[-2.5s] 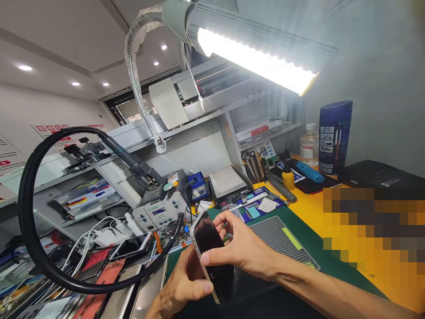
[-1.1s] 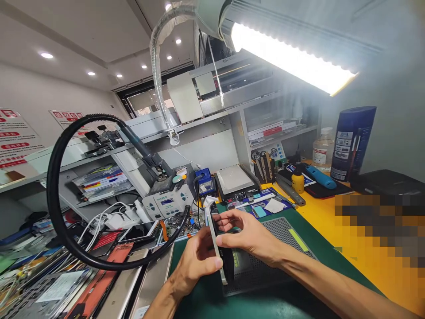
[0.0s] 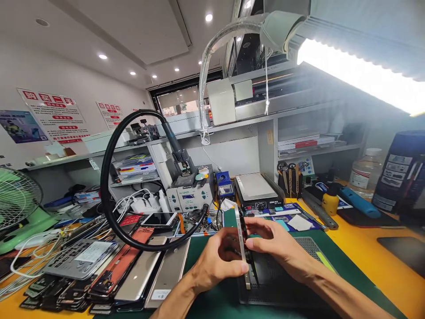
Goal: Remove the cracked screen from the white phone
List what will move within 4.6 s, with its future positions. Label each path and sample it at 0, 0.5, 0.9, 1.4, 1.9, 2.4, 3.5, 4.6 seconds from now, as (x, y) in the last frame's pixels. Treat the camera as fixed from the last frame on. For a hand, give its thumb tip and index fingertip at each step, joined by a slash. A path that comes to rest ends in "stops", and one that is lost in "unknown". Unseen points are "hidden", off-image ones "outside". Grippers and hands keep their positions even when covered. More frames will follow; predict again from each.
white phone body: (242, 248) (243, 246) (241, 243) (241, 243) (241, 242) (240, 246) (236, 257) (251, 232)
cracked black phone screen: (249, 248) (251, 246) (251, 244) (249, 244) (250, 244) (243, 247) (245, 257) (256, 234)
left hand: (248, 270)/(245, 237) (251, 269)/(244, 238) (249, 259)/(242, 242) (246, 249)/(247, 245) (245, 246)/(248, 242) (247, 270)/(245, 234) (237, 286)/(246, 242) (259, 245)/(257, 226)
right hand: (246, 241)/(237, 223) (249, 241)/(235, 224) (249, 235)/(241, 233) (246, 229)/(245, 234) (248, 228)/(246, 234) (246, 258)/(243, 225) (246, 282)/(248, 245) (255, 223)/(253, 213)

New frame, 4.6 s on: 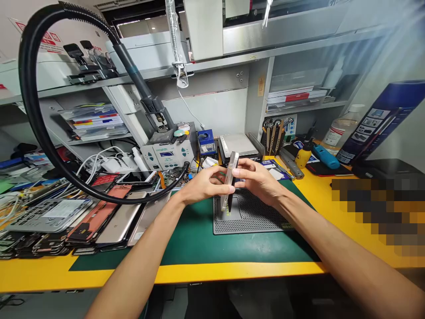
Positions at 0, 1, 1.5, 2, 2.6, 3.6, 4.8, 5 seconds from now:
white phone body: (228, 181) (226, 191) (226, 191) (227, 191) (227, 189) (217, 173) stops
cracked black phone screen: (233, 183) (230, 191) (230, 194) (231, 191) (231, 189) (220, 173) stops
left hand: (235, 190)/(235, 176) (231, 199)/(232, 184) (230, 203)/(232, 183) (227, 208)/(234, 177) (225, 212)/(236, 177) (219, 190)/(226, 169) (221, 189)/(229, 167) (224, 188)/(230, 165)
right hand: (233, 172)/(232, 165) (229, 182)/(234, 172) (228, 187)/(235, 171) (224, 197)/(235, 172) (223, 200)/(234, 172) (223, 202)/(223, 179) (224, 202)/(223, 175) (226, 199)/(221, 175)

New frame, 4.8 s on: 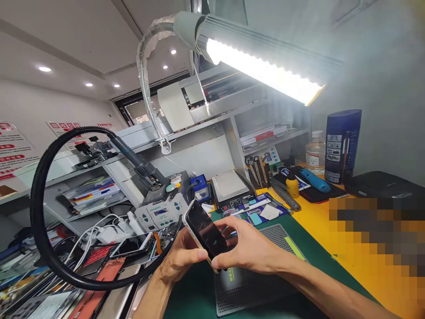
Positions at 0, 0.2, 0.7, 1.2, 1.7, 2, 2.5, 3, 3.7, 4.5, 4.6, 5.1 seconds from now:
cracked black phone screen: (207, 231) (206, 232) (209, 234) (213, 230) (214, 229) (213, 229) (212, 234) stops
left hand: (207, 253)/(214, 222) (208, 252)/(215, 220) (210, 252)/(208, 222) (216, 241)/(209, 221) (217, 226)/(211, 229) (216, 222)/(212, 234) (214, 220)/(210, 237) (214, 218)/(212, 238) (214, 213)/(215, 236) stops
right hand: (214, 269)/(212, 230) (214, 265)/(209, 231) (213, 258)/(205, 228) (213, 259)/(197, 230) (216, 247)/(202, 236) (213, 239)/(202, 241) (214, 237)/(204, 241) (214, 230)/(204, 238) (216, 221)/(203, 233) (216, 220)/(205, 233) (217, 220)/(205, 233) (216, 222)/(205, 237)

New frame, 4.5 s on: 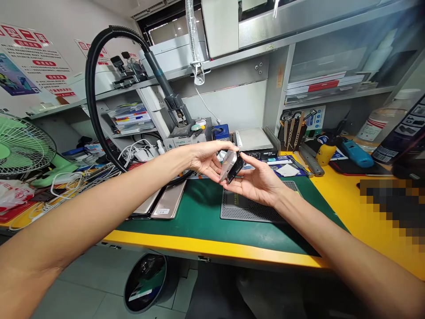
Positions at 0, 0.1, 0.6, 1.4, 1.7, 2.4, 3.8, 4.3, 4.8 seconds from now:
white phone body: (228, 165) (228, 165) (228, 162) (223, 173) (230, 183) stops
cracked black phone screen: (235, 167) (235, 167) (234, 167) (228, 174) (234, 184) stops
left hand: (239, 151)/(235, 168) (239, 151)/(236, 167) (240, 152)/(235, 168) (231, 192)/(232, 167) (234, 203)/(237, 173) (231, 200)/(234, 172) (229, 201)/(231, 175) (227, 202)/(229, 177) (233, 200)/(234, 172)
right hand: (240, 157)/(225, 165) (240, 157)/(225, 166) (239, 157)/(225, 168) (231, 198)/(227, 170) (239, 203)/(234, 177) (239, 204)/(232, 175) (241, 205)/(232, 173) (242, 204)/(232, 173) (245, 204)/(233, 174)

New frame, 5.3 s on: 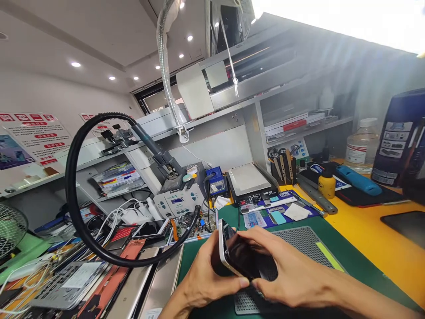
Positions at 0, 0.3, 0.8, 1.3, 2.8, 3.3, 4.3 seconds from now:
white phone body: (232, 253) (233, 252) (235, 252) (237, 254) (238, 254) (232, 249) (246, 284)
cracked black phone screen: (240, 253) (239, 250) (242, 251) (243, 250) (248, 256) (240, 250) (248, 278)
left hand: (247, 285)/(237, 233) (246, 283)/(239, 233) (246, 282)/(239, 237) (244, 274)/(238, 237) (240, 241)/(239, 254) (233, 237)/(235, 248) (234, 247)/(258, 288)
right hand: (261, 286)/(236, 240) (255, 285)/(233, 239) (255, 290)/(233, 241) (257, 289)/(231, 246) (249, 264)/(235, 270) (247, 266)/(236, 263) outside/(255, 261)

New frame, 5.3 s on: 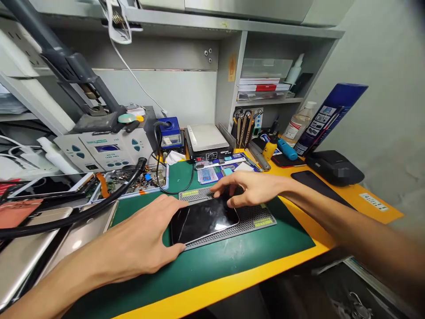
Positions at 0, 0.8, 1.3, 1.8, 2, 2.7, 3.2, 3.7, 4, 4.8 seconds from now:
white phone body: (203, 223) (206, 222) (208, 222) (205, 224) (205, 225) (213, 222) (215, 222) (215, 221) (214, 222) (207, 228)
cracked black phone screen: (203, 220) (206, 218) (209, 218) (205, 220) (206, 220) (214, 218) (215, 217) (215, 216) (213, 215) (212, 206)
right hand: (231, 207)/(211, 196) (236, 203)/(217, 192) (235, 222)/(217, 198) (232, 226)/(232, 212) (232, 227)/(231, 213) (238, 227)/(235, 219) (242, 225)/(239, 222) (245, 223)/(241, 221) (256, 210)/(242, 199) (245, 205)/(234, 196)

